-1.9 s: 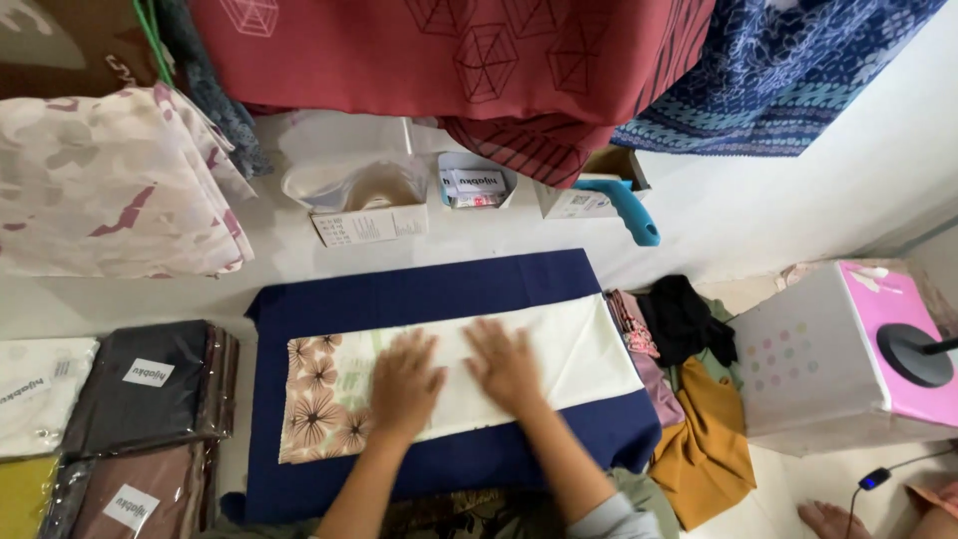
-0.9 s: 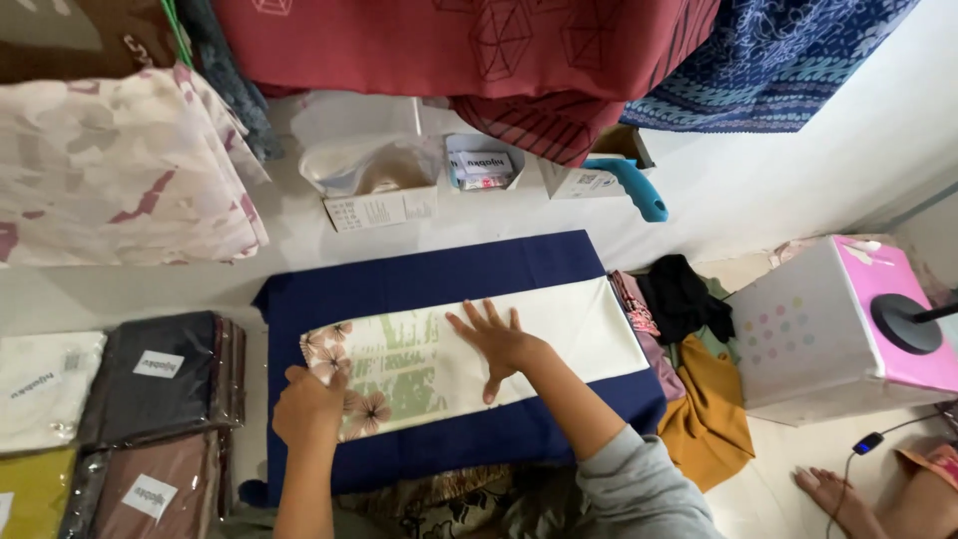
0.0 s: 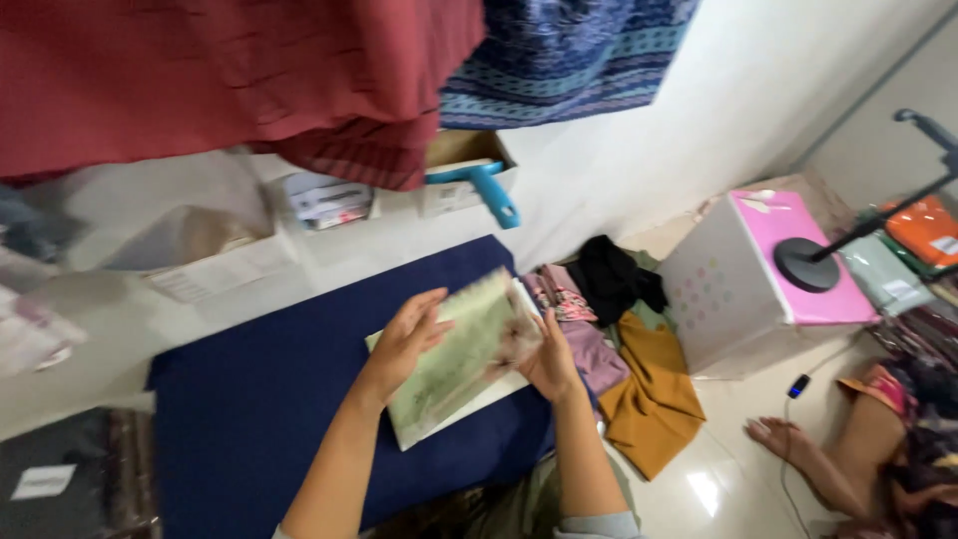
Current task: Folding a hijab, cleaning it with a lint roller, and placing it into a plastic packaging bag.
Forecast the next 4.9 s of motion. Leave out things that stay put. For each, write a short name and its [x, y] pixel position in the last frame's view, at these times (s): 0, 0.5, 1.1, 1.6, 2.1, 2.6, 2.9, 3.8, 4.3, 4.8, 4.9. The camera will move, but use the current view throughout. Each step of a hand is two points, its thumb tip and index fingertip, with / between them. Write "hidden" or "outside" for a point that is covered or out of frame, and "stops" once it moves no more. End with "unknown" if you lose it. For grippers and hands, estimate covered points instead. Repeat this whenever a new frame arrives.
pale green floral hijab: [461, 356] [460, 354] [467, 351] [425, 356] [331, 301] [378, 405] [373, 372] [376, 357] [391, 394] [389, 384] [384, 389]
left hand: [431, 312]/[434, 296] [441, 383]/[426, 341] [372, 361]/[397, 345] [347, 319]/[347, 299] [248, 319]/[240, 313] [348, 500]/[345, 487] [324, 392]/[317, 371] [330, 327]/[313, 337] [344, 422]/[333, 414] [348, 375]/[335, 383] [348, 373]/[333, 376]
right hand: [531, 314]/[507, 306] [519, 332]/[514, 302] [400, 434]/[411, 428] [503, 325]/[505, 313] [420, 260]/[422, 257] [455, 458]/[446, 450] [437, 357]/[436, 350] [402, 303]/[422, 307] [445, 391]/[453, 384] [431, 355]/[435, 350] [422, 353]/[411, 337]

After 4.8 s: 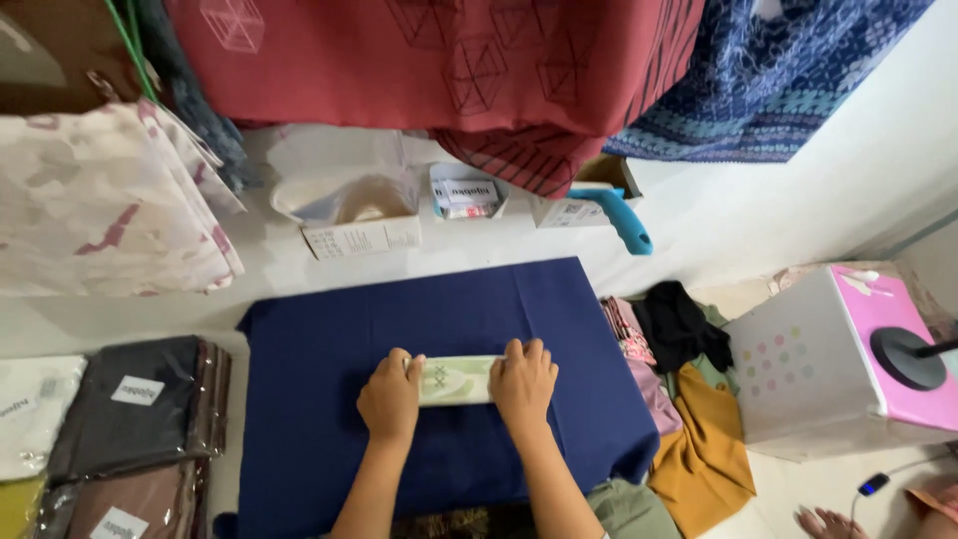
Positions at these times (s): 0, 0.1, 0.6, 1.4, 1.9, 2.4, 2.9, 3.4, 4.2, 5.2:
pale green floral hijab: [457, 380] [452, 384] [447, 386] [501, 391] [502, 389] [504, 391] [503, 387] [489, 417] [555, 385] [554, 385]
clear plastic packaging bag: hidden hidden hidden [333, 181] [352, 380] [398, 402] [354, 392] [363, 394] [366, 405] [386, 377]
left hand: [421, 362]/[405, 367] [421, 360]/[406, 360] [423, 359]/[422, 359] [275, 190]/[262, 195] [394, 423]/[398, 427] [428, 411]/[420, 410] [394, 391]/[371, 388] [416, 406]/[415, 407] [403, 370]/[405, 361] [412, 416]/[397, 415]
right hand: [502, 361]/[507, 357] [495, 358]/[488, 339] [450, 380]/[451, 353] [503, 370]/[516, 381] [503, 371]/[513, 373] [506, 369]/[510, 370] [514, 365]/[511, 364] [495, 397]/[493, 383] [565, 363]/[565, 363] [569, 365]/[566, 367]

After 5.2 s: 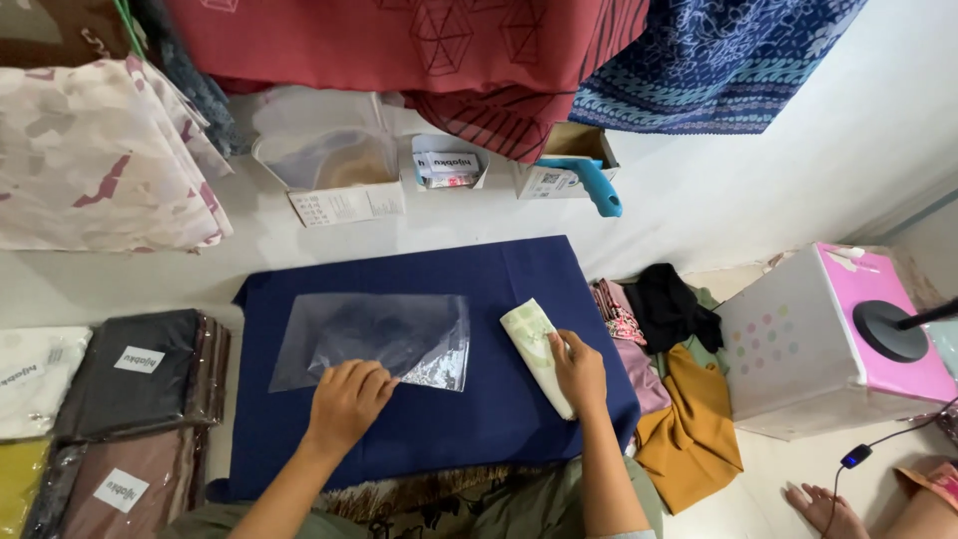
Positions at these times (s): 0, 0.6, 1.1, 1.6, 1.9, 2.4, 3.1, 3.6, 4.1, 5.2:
pale green floral hijab: [539, 355] [537, 355] [492, 370] [470, 358] [460, 358] [453, 352] [462, 353] [473, 351] [465, 347] [423, 346]
left hand: [399, 380]/[385, 379] [437, 360]/[433, 354] [430, 344]/[430, 345] [439, 346]/[437, 343] [437, 351]/[436, 341] [359, 367]/[381, 358] [326, 384]/[342, 384] [468, 354]/[458, 317] [470, 356]/[463, 318] [453, 412]/[449, 328]
right hand: [553, 335]/[552, 338] [546, 335]/[548, 331] [497, 359]/[499, 349] [467, 361]/[467, 346] [458, 361]/[451, 344] [452, 355]/[449, 338] [484, 396]/[463, 364] [513, 398]/[466, 370] [503, 393]/[469, 358] [476, 365]/[453, 355]

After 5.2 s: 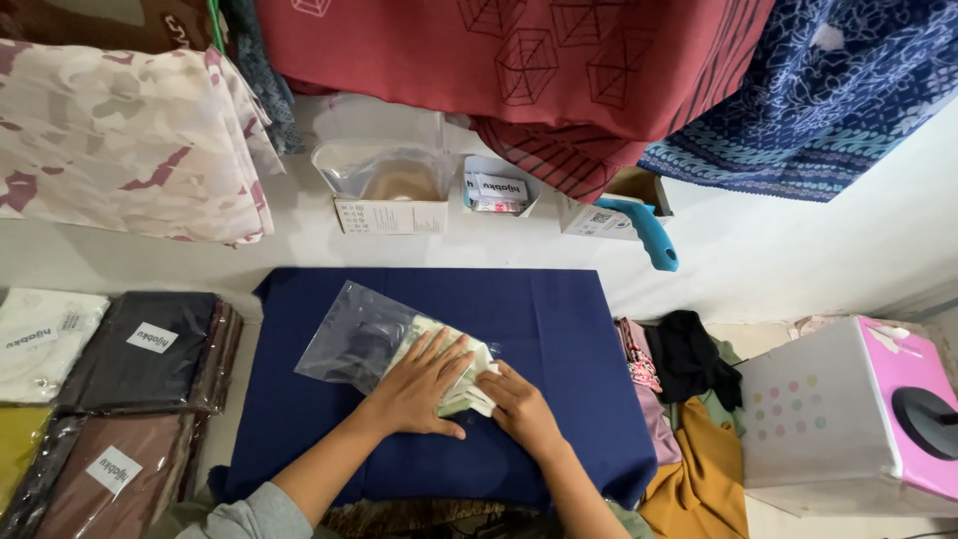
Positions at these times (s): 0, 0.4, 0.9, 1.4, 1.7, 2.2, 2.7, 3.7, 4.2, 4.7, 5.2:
pale green floral hijab: [445, 367] [406, 359] [409, 364] [375, 352] [370, 349] [401, 382] [428, 390] [428, 388] [428, 388] [429, 342] [443, 383]
clear plastic packaging bag: [392, 349] [392, 354] [395, 357] [395, 355] [394, 354] [423, 383] [447, 392] [452, 390] [444, 391] [448, 343] [461, 384]
left hand: [466, 441]/[474, 352] [470, 431]/[473, 344] [452, 408]/[451, 339] [451, 403]/[451, 339] [453, 403]/[453, 339] [490, 408]/[476, 349] [419, 378]/[411, 342] [422, 383]/[410, 345] [412, 374]/[402, 338] [375, 352]/[377, 332] [414, 409]/[407, 388]
right hand: [497, 395]/[475, 382] [473, 393]/[446, 371] [465, 408]/[447, 388] [437, 397]/[424, 378] [432, 397]/[420, 379] [474, 413]/[466, 408] [512, 420]/[523, 392] [445, 386]/[467, 348] [450, 381]/[476, 341] [529, 337]/[527, 335] [524, 426]/[515, 399]

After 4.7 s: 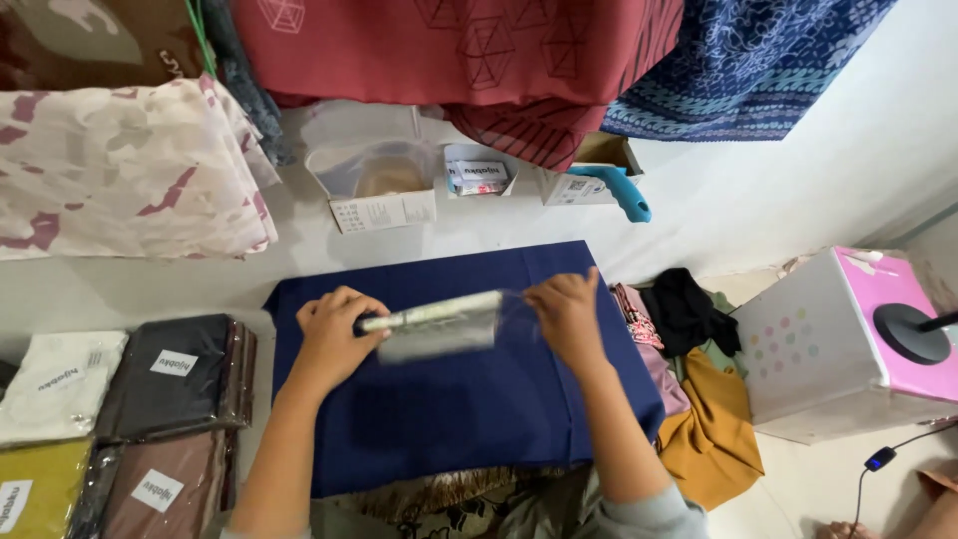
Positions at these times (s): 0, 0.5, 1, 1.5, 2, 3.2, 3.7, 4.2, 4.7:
pale green floral hijab: [436, 325] [454, 360] [453, 367] [456, 368] [445, 368] [457, 369] stops
clear plastic packaging bag: [454, 323] [471, 359] [480, 363] [473, 365] stops
white hijabku label card: [481, 171] [481, 171] [481, 171] [481, 171] [485, 168] [543, 350] [540, 354] [519, 353] [506, 353]
left hand: [386, 341]/[385, 322] [430, 388]/[421, 370] [455, 365]/[430, 331] [428, 361]/[412, 329] [377, 360]/[384, 337] [405, 368]/[415, 356] [408, 375]/[417, 362] stops
right hand: [528, 307]/[526, 305] [535, 390]/[523, 365] [458, 362]/[483, 319] [481, 303]/[484, 276] [497, 177]/[490, 176] [554, 347]/[547, 343] [536, 356]/[544, 352] [536, 349]/[537, 328] [519, 356]/[526, 334]

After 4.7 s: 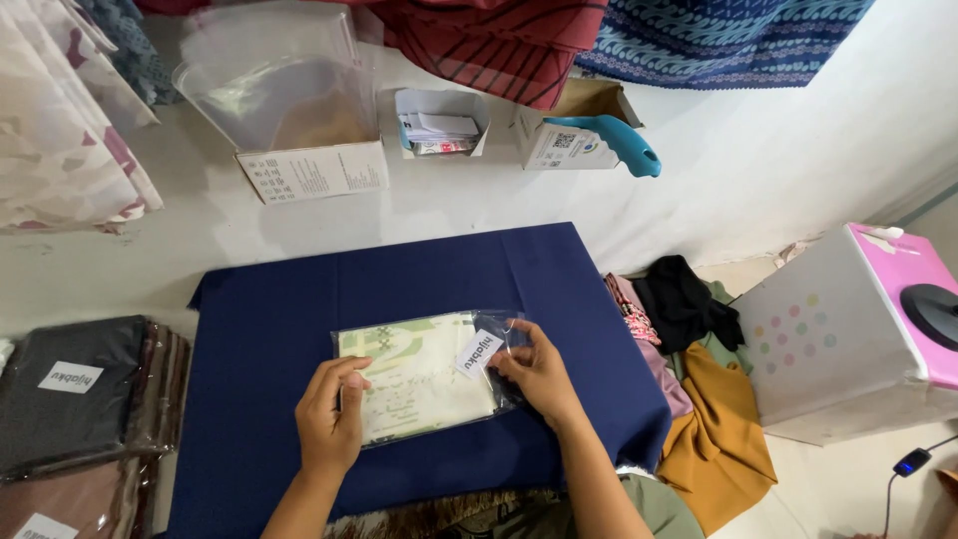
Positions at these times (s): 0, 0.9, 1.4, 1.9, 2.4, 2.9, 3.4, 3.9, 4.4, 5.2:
pale green floral hijab: [416, 376] [418, 372] [416, 374] [412, 377] [411, 377] [410, 376] [413, 375] [419, 373] [422, 343] [463, 357]
clear plastic packaging bag: [434, 374] [433, 372] [431, 372] [424, 375] [421, 376] [419, 375] [443, 370] [445, 370] [449, 332] [470, 394]
white hijabku label card: [479, 353] [465, 354] [447, 362] [434, 369] [420, 376] [415, 380] [413, 380] [410, 393] [410, 346] hidden
left hand: [353, 378]/[371, 365] [384, 376]/[386, 356] [387, 380]/[387, 361] [389, 384]/[387, 362] [389, 382]/[385, 364] [394, 386]/[386, 363] [403, 392]/[386, 363] [445, 338]/[427, 302] [454, 273]/[455, 274] [421, 466]/[428, 459]
right hand: [495, 356]/[503, 330] [478, 351]/[483, 330] [480, 354]/[487, 316] [469, 368]/[479, 315] [467, 373]/[476, 316] [459, 381]/[470, 319] [515, 365]/[532, 307] [541, 393]/[541, 324] [571, 362]/[567, 322] [552, 409]/[529, 386]

